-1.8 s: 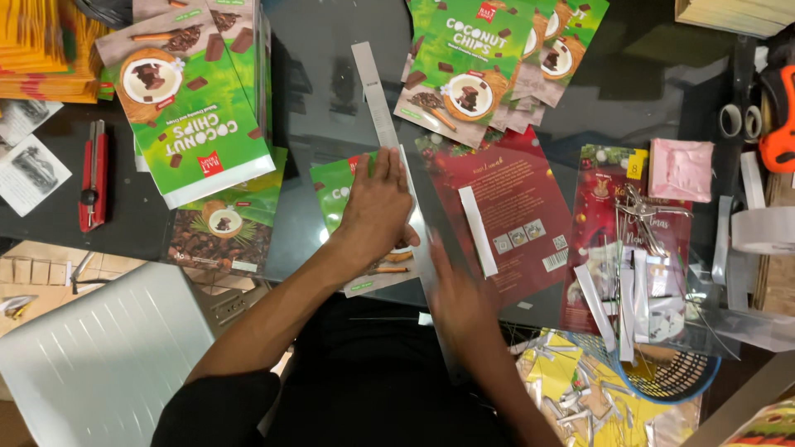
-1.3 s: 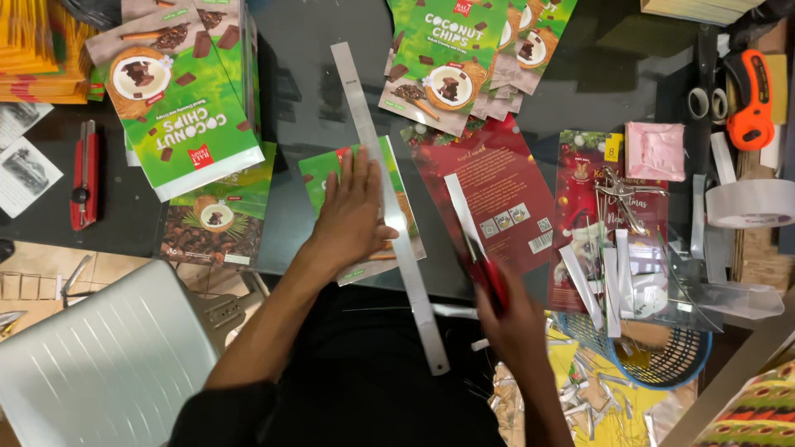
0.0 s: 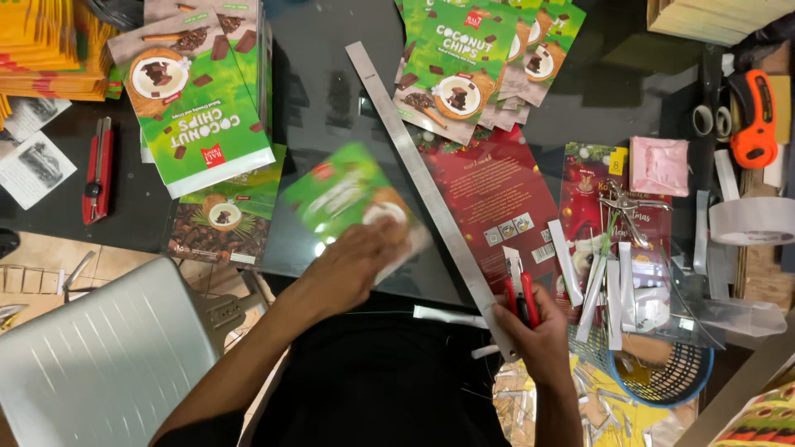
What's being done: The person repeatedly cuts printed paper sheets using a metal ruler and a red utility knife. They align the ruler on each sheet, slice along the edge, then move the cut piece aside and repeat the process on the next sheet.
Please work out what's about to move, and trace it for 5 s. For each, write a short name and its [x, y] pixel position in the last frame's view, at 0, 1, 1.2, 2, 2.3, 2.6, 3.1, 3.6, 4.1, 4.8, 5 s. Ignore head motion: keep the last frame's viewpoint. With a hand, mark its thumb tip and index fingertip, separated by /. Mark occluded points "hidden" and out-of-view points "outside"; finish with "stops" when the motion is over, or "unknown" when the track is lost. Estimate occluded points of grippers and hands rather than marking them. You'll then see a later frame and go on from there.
long metal ruler: [431, 201] [400, 206] [403, 206] [404, 205] [401, 202] [403, 205] [404, 208] [443, 211] [426, 215] [411, 205] [412, 205]
red utility knife: [523, 293] [459, 310] [460, 311] [438, 210] [458, 246] [476, 279] [502, 327] [530, 290] [500, 299] [471, 304] [469, 304]
green coconut chips pouch: [356, 211] [341, 222] [343, 222] [342, 219] [340, 219] [342, 223] [344, 232] [351, 276] [379, 226] [372, 220] [371, 220]
left hand: [365, 276]/[410, 246] [414, 242]/[396, 172] [416, 246]/[399, 172] [420, 248]/[399, 173] [411, 246]/[398, 174] [389, 259]/[400, 174] [459, 350]/[458, 348] [358, 279]/[362, 272] [367, 243]/[379, 214] [422, 232]/[403, 157] [423, 235]/[405, 156]
right hand: [495, 310]/[505, 301] [442, 322]/[450, 298] [441, 323]/[449, 298] [435, 231]/[438, 184] [412, 221]/[409, 175] [436, 303]/[435, 255] [482, 339]/[494, 311] [508, 310]/[516, 283] [479, 319]/[491, 293] [452, 314]/[464, 291] [452, 315]/[464, 291]

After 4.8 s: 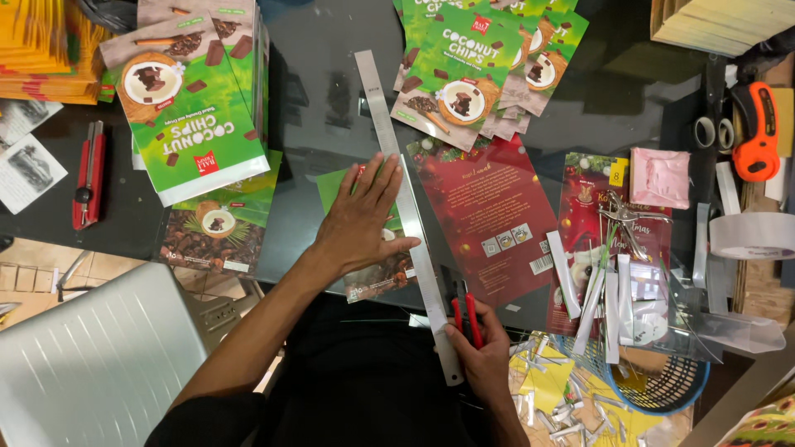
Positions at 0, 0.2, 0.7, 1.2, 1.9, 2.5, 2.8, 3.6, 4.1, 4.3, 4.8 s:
long metal ruler: [409, 217] [410, 217] [409, 213] [411, 215] [408, 211] [413, 223] [434, 203] [425, 217] [421, 228] [421, 224] [408, 209]
red utility knife: [467, 317] [465, 316] [467, 317] [456, 223] [466, 290] [473, 340] [529, 302] [509, 322] [504, 333] [508, 327] [492, 314]
green coconut chips pouch: [369, 231] [368, 231] [369, 230] [369, 231] [368, 231] [371, 231] [343, 264] [451, 66] stops
green coconut chips pouch: [183, 107] [183, 107] [183, 107] [183, 107] [183, 107] [183, 107] [183, 107] [183, 107] [183, 107] [185, 127] [363, 232]
left hand: [419, 243]/[402, 167] [421, 247]/[404, 166] [421, 248]/[403, 166] [426, 250]/[404, 169] [416, 244]/[402, 169] [402, 254]/[403, 222] [384, 325]/[365, 297] [451, 224]/[461, 205] [315, 173]/[328, 112] [213, 188]/[222, 192] [405, 260]/[399, 215]
right hand: [448, 327]/[460, 303] [448, 327]/[460, 303] [449, 326]/[462, 302] [454, 246]/[464, 200] [453, 343]/[453, 300] [460, 345]/[466, 334] [507, 312]/[509, 298] [487, 333]/[492, 321] [484, 338]/[489, 328] [487, 335]/[492, 322] [461, 328]/[473, 311]

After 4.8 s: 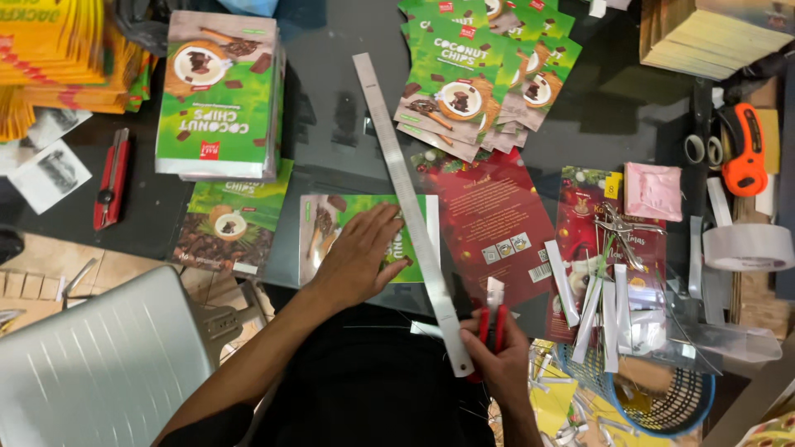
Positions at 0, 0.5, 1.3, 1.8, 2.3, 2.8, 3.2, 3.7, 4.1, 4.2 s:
red utility knife: [493, 319] [479, 328] [469, 328] [468, 275] [468, 296] [468, 317] [468, 332] [452, 326] stops
green coconut chips pouch: [369, 238] [364, 230] [361, 230] [360, 229] [358, 228] [352, 234] [353, 233] [362, 215] [361, 221] [360, 222]
left hand: [409, 264]/[404, 221] [418, 250]/[417, 198] [419, 256]/[410, 191] [422, 258]/[411, 195] [422, 257]/[410, 194] [415, 249]/[409, 195] [368, 272]/[403, 258] [385, 206]/[390, 168] [395, 216]/[395, 176] [404, 228]/[394, 175]
right hand: [462, 332]/[474, 316] [455, 332]/[466, 314] [446, 332]/[455, 309] [458, 287]/[468, 254] [426, 226]/[421, 188] [452, 351]/[447, 306] [452, 343]/[458, 322] [435, 338]/[447, 313] [434, 331]/[445, 306] [435, 330]/[445, 307]

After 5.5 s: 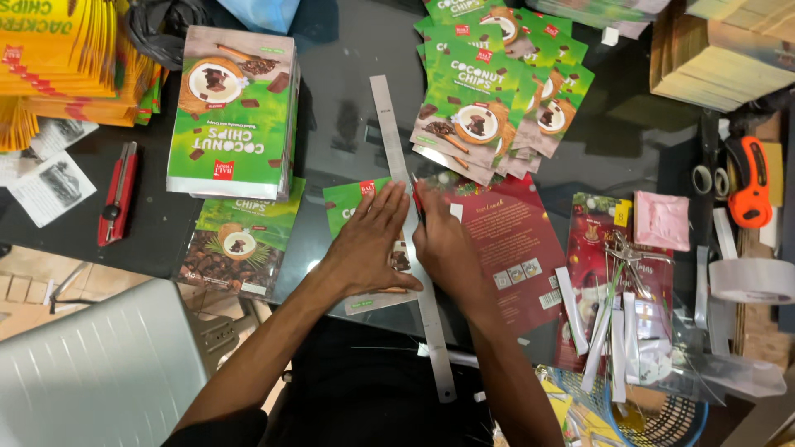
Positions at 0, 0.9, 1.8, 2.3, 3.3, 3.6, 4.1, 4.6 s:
long metal ruler: [412, 238] [416, 236] [411, 247] [410, 241] [412, 238] [412, 239] [414, 242] [446, 254]
red utility knife: [419, 201] [510, 390] [455, 346] [454, 341] hidden hidden [521, 372] [516, 332]
green coconut chips pouch: [375, 245] [378, 248] [355, 262] [354, 259] [352, 259] [353, 263] [355, 271] [348, 332]
white offcut strip: [456, 214] [486, 375] hidden hidden hidden hidden hidden hidden
left hand: [427, 297]/[408, 199] [444, 361]/[475, 377] [405, 268]/[409, 225] [420, 286]/[411, 218] [412, 282]/[411, 218] [418, 281]/[412, 217] [444, 413]/[460, 421] [366, 344]/[382, 269]
right hand: [419, 224]/[414, 181] [489, 399]/[505, 380] [440, 359]/[449, 331] [438, 354]/[447, 328] [425, 262]/[423, 218] [441, 354]/[442, 305] [498, 380]/[514, 366] [496, 349]/[503, 325]

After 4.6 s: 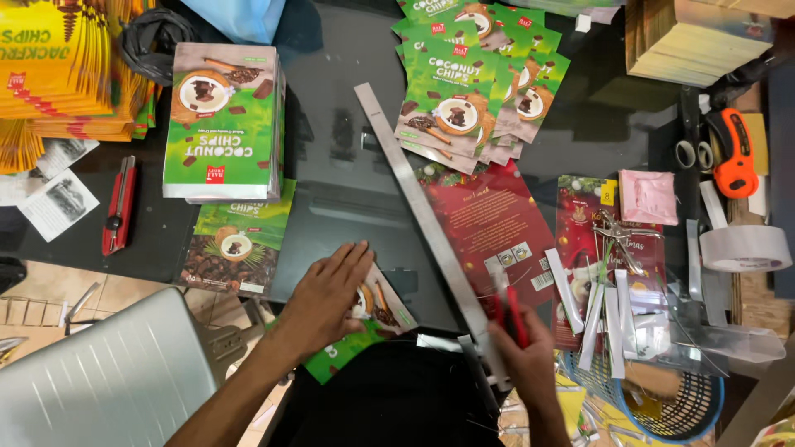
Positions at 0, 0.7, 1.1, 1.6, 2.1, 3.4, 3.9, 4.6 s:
long metal ruler: [432, 236] [430, 234] [415, 244] [413, 237] [411, 233] [415, 243] [431, 223] [427, 224]
red utility knife: [508, 310] [491, 315] [468, 332] [466, 331] [458, 251] [514, 342] [502, 297] [498, 302]
green coconut chips pouch: [342, 317] [369, 250] [375, 240] [374, 238] [370, 237] [374, 244] [365, 314] [452, 77]
left hand: [363, 331]/[372, 256] [353, 279]/[379, 253] [399, 238]/[403, 195] [417, 253]/[404, 190] [419, 254]/[402, 192] [478, 379]/[483, 382] [376, 363]/[404, 355] [316, 206]/[298, 140]
right hand: [489, 328]/[496, 305] [473, 333]/[481, 318] [451, 343]/[461, 319] [449, 341]/[458, 319] [451, 269]/[463, 233] [502, 357]/[512, 335] [490, 316]/[495, 296] [485, 318]/[490, 295]

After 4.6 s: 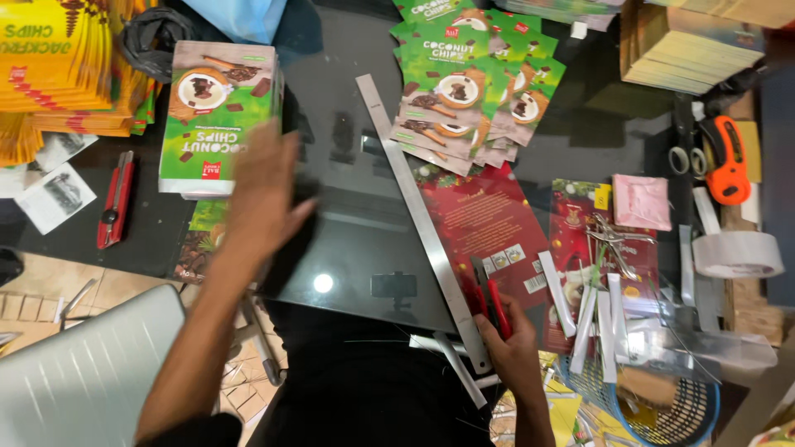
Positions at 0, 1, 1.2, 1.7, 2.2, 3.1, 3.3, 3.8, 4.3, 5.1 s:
long metal ruler: [424, 223] [426, 223] [426, 223] [425, 225] [418, 247] [410, 234] [410, 234] [411, 236] [413, 236] [411, 243]
red utility knife: [492, 303] [496, 304] [496, 304] [497, 307] [480, 347] [466, 336] [467, 336] [436, 221] [447, 268] [462, 336]
green coconut chips pouch: [219, 117] [333, 268] [307, 246] [299, 195] [361, 246] [362, 239] [362, 240] [359, 242] [361, 244] [343, 236]
left hand: [314, 203]/[297, 137] [358, 320]/[377, 292] [280, 289]/[288, 282] [335, 250]/[328, 254] [404, 268]/[404, 219] [422, 268]/[409, 200] [422, 268]/[408, 200] [426, 272]/[408, 204] [415, 235]/[415, 213] [341, 262]/[384, 230]
right hand: [478, 319]/[485, 296] [482, 317]/[490, 297] [481, 319]/[487, 300] [481, 319]/[487, 300] [457, 357]/[470, 339] [450, 348]/[462, 321] [450, 348]/[462, 320] [436, 245]/[440, 202] [419, 257]/[423, 216] [447, 346]/[452, 332]

